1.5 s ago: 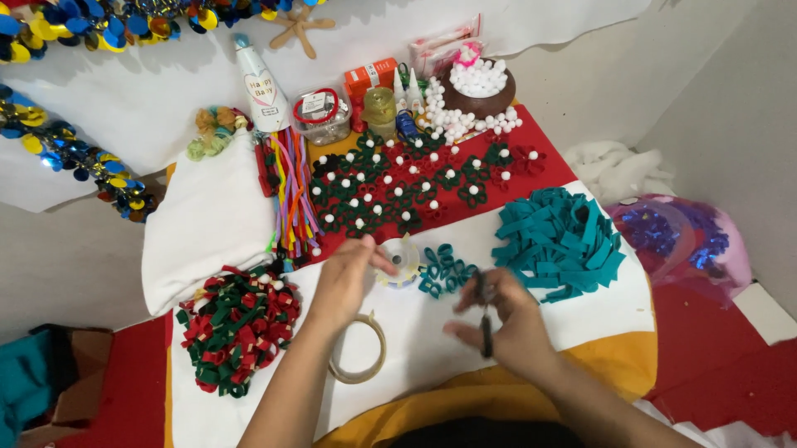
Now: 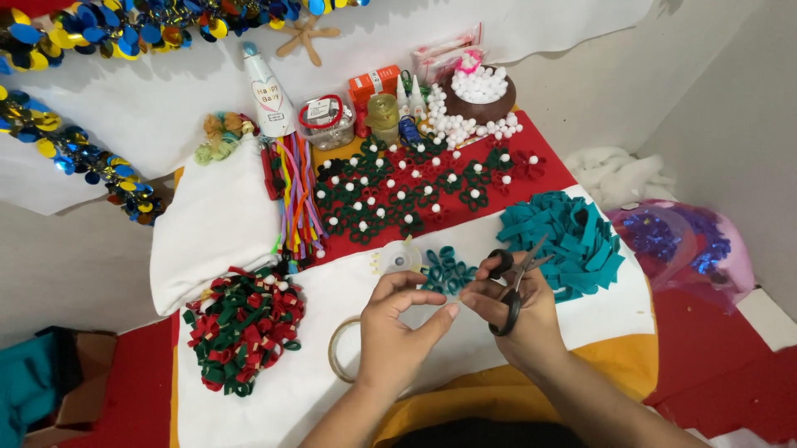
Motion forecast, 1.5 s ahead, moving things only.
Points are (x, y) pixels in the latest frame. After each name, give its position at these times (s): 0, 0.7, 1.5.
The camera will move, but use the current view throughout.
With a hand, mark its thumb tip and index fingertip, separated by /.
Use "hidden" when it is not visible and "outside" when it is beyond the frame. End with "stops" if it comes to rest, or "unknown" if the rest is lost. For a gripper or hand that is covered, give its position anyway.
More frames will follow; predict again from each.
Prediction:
small piece of clear tape: (455, 302) (380, 257) hidden
left hand: (454, 313)/(445, 306) (376, 256)/(366, 261) (376, 249)/(366, 251)

